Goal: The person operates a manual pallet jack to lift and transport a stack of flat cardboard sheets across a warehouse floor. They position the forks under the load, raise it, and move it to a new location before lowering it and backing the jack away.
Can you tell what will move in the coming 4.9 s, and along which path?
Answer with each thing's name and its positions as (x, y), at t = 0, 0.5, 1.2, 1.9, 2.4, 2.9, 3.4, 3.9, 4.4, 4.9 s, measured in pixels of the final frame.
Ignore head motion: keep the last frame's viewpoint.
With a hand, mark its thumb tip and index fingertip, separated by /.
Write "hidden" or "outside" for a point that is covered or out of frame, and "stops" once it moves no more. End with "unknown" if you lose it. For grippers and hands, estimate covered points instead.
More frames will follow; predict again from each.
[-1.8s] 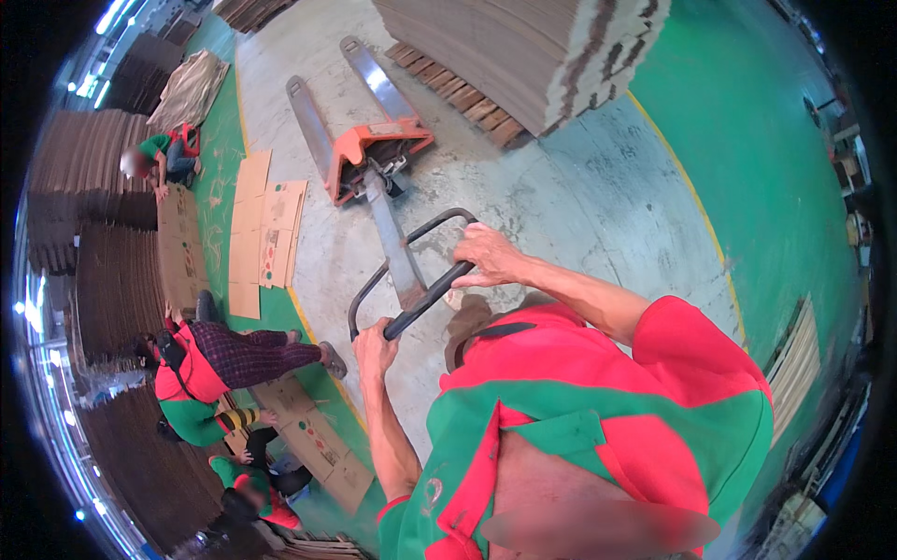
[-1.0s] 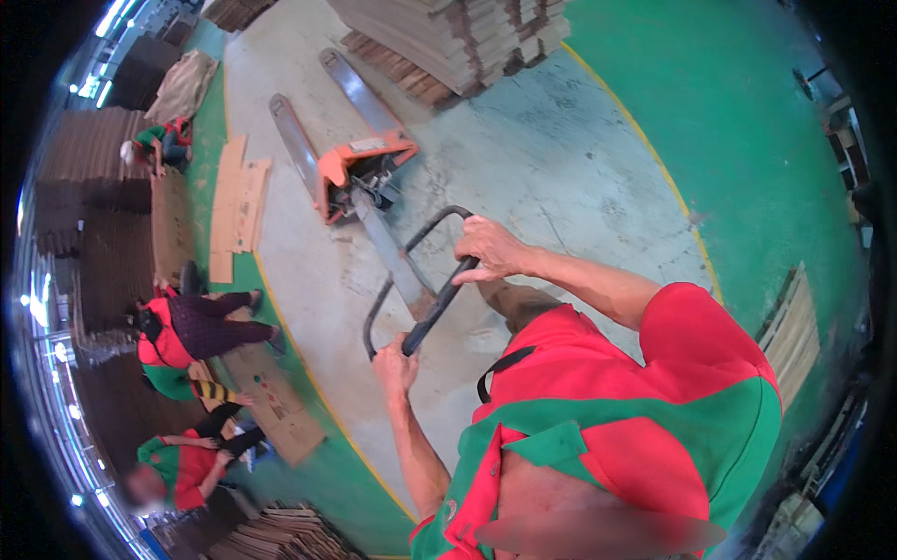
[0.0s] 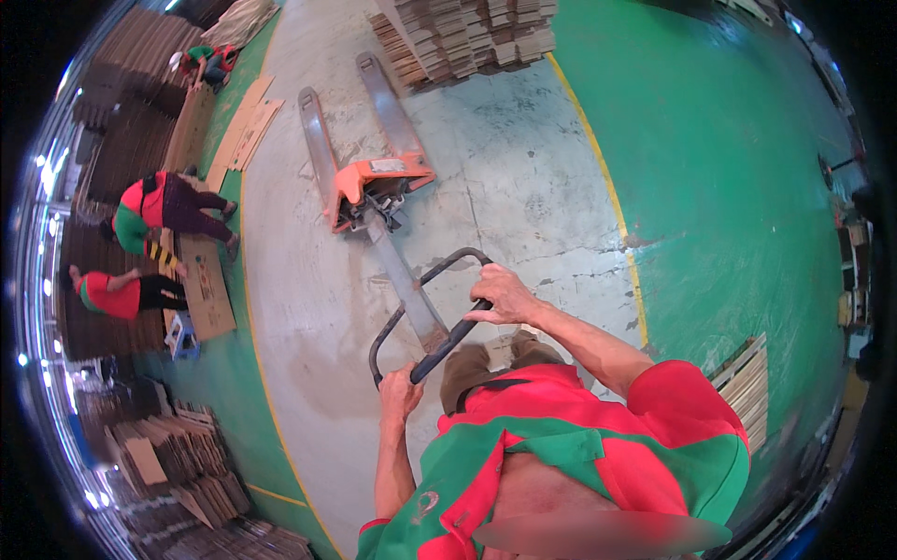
orange manual pallet jack: (374, 192) (439, 344) (597, 472) (574, 556) outside outside outside outside outside outside
left hand: (421, 378)/(416, 370) (503, 476)/(496, 467) (529, 550)/(519, 552) outside outside outside outside outside outside outside
right hand: (468, 318)/(482, 301) (553, 438)/(567, 426) (587, 536)/(600, 523) outside outside outside outside outside outside outside

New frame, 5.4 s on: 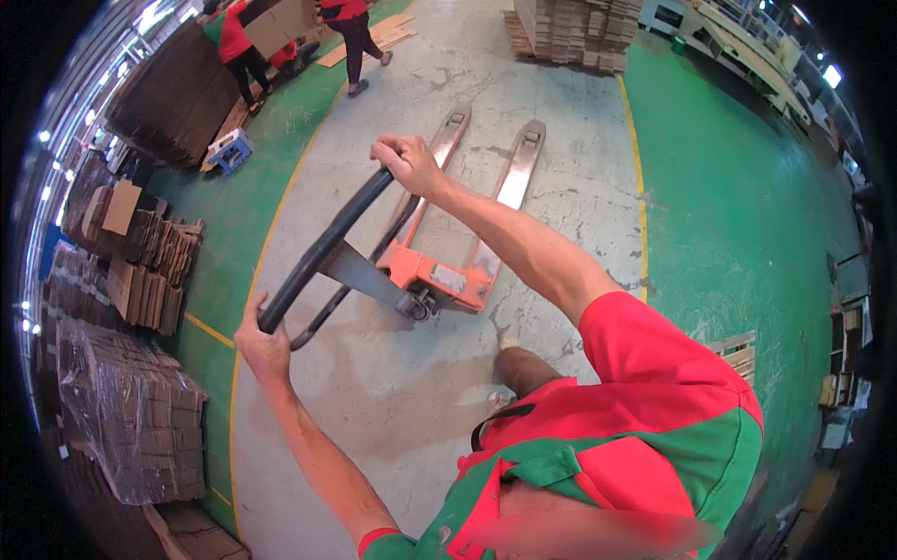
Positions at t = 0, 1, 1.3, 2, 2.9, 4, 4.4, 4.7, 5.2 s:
orange manual pallet jack: (425, 280) (286, 150) (259, 126) (315, 51) (367, 1) outside (554, 7) (587, 12) (637, 17)
left hand: (275, 315)/(265, 292) (198, 167)/(194, 153) (212, 117)/(208, 112) (275, 39)/(276, 35) outside outside outside outside (636, 1)/outside
right hand: (375, 147)/(385, 158) (259, 102)/(264, 107) (248, 97)/(252, 98) (285, 43)/(292, 44) outside outside (641, 9)/(640, 16) (674, 18)/(671, 22) (695, 18)/(690, 19)

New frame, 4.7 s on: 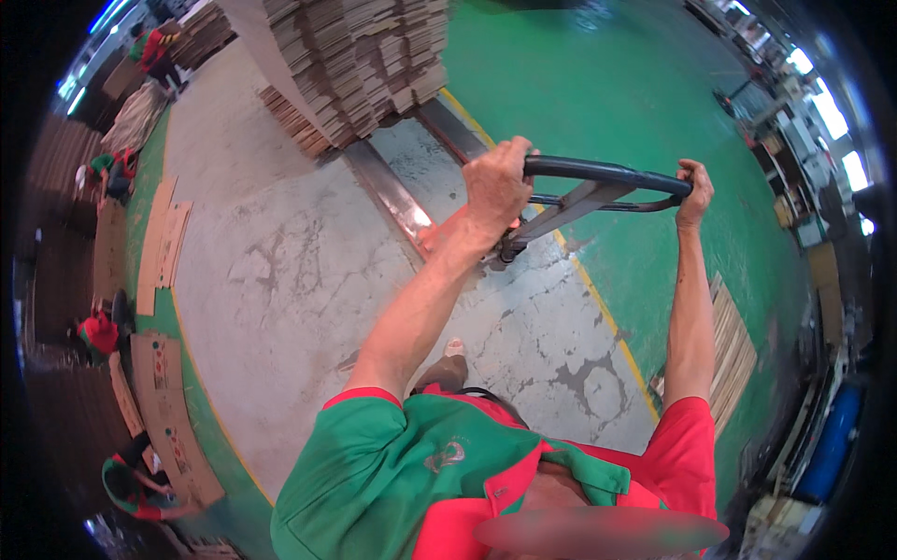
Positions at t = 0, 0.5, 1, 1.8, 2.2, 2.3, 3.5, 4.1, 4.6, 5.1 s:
orange manual pallet jack: (507, 241) (582, 135) (588, 71) (551, 32) (555, 27) (556, 29) (479, 29) (467, 38) (523, 72) (520, 61)
left hand: (532, 157)/(525, 150) (579, 97)/(582, 83) (570, 43)/(572, 32) (467, 2)/outside (456, 17)/(447, 12) (473, 11)/(462, 0) outside outside (561, 142)/(559, 141) (534, 129)/(529, 117)
right hand: (702, 164)/(682, 159) (658, 48)/(642, 48) outside outside outside outside outside outside (608, 112)/(605, 109) (584, 80)/(583, 76)

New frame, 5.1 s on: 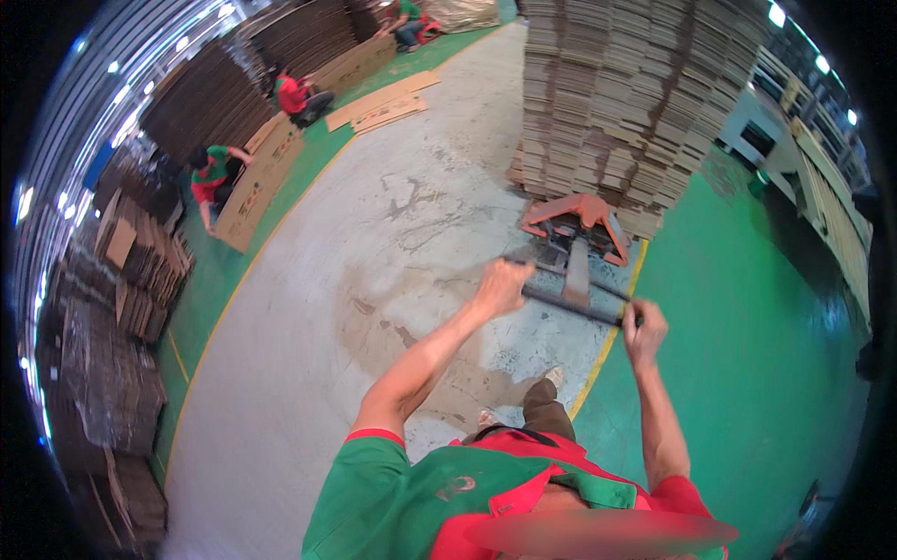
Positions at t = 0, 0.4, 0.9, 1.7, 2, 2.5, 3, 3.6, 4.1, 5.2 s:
orange manual pallet jack: (579, 228) (594, 215) (566, 228) (562, 231) (588, 212) (607, 228) (610, 224) (626, 214) (616, 226) (553, 246)
left hand: (518, 295)/(525, 281) (505, 364)/(505, 354) (527, 275)/(535, 255) (524, 273)/(527, 263) (518, 344)/(518, 333) (545, 282)/(552, 264) (513, 396)/(516, 385) (549, 301)/(552, 286) (528, 334)/(535, 320) (522, 307)/(528, 291)
right hand: (626, 311)/(633, 309) (576, 386)/(587, 378) (614, 289)/(627, 288) (607, 291)/(619, 292) (579, 363)/(592, 361) (623, 296)/(636, 291) (563, 408)/(577, 404) (631, 312)/(644, 314) (608, 351)/(621, 350) (608, 316)/(619, 317)

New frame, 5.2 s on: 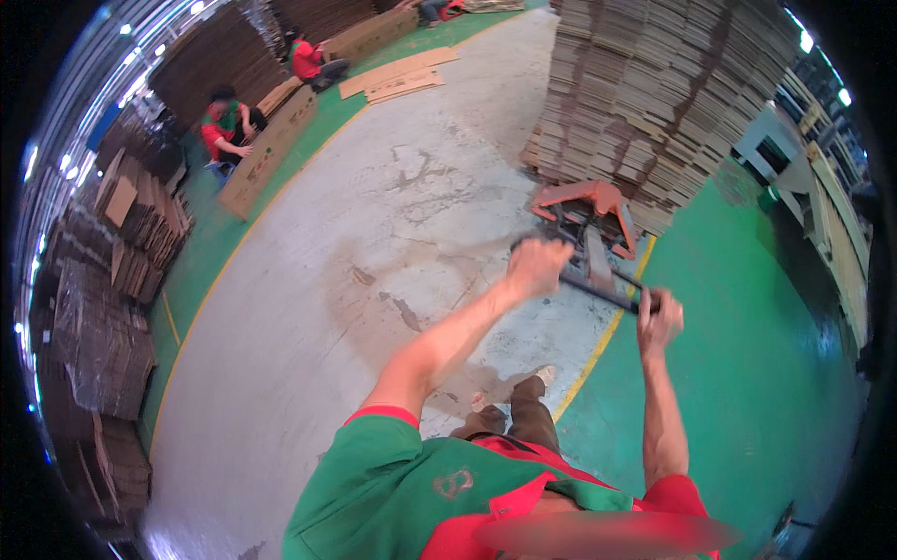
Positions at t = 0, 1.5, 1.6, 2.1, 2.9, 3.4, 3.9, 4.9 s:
orange manual pallet jack: (589, 214) (597, 204) (599, 190) (622, 202) (611, 210) (599, 218) (621, 200) (643, 187)
left hand: (550, 276)/(558, 259) (541, 302)/(550, 287) (532, 309)/(544, 291) (540, 343)/(543, 334) (517, 372)/(519, 360) (510, 383)/(509, 374) (560, 323)/(563, 306) (552, 346)/(552, 334)
right hand: (639, 294)/(649, 297) (604, 338)/(612, 318) (593, 342)/(602, 321) (603, 368)/(607, 352) (578, 395)/(581, 381) (562, 410)/(571, 396) (625, 344)/(631, 326) (602, 367)/(612, 351)

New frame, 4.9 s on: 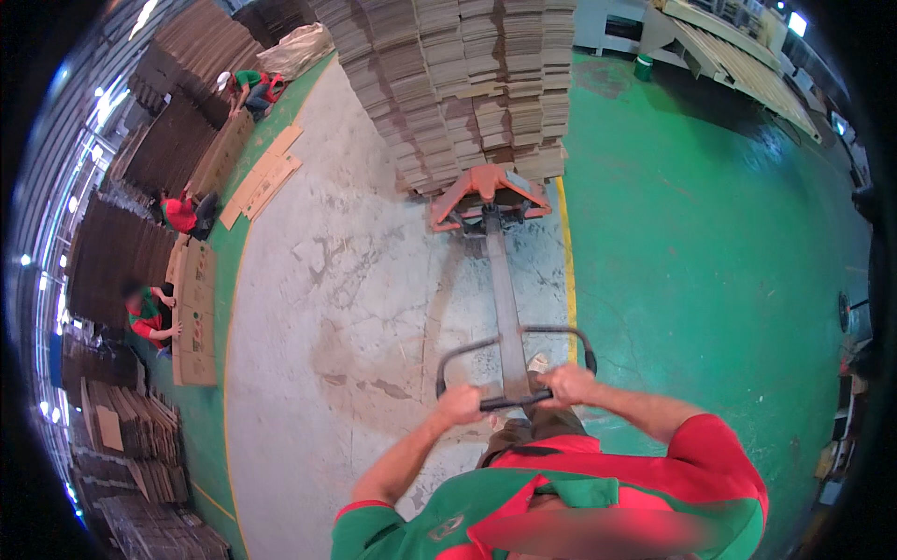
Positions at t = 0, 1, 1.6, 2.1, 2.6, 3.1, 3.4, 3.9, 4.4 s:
orange manual pallet jack: (488, 199) (469, 241) (466, 223) (473, 220) (491, 218) (485, 214) (479, 214) (464, 211) (461, 235)
left hand: (485, 412)/(481, 398) (479, 447)/(472, 437) (468, 431)/(466, 419) (463, 370)/(463, 349) (481, 433)/(478, 424) (469, 396)/(467, 379) (481, 423)/(478, 411) (465, 410)/(463, 395) (454, 362)/(456, 342)
right hand: (541, 407)/(545, 384) (537, 443)/(538, 426) (533, 429)/(534, 407) (541, 355)/(538, 330) (542, 428)/(541, 412) (537, 393)/(540, 373) (538, 418)/(537, 399) (526, 408)/(528, 391) (529, 352)/(529, 336)

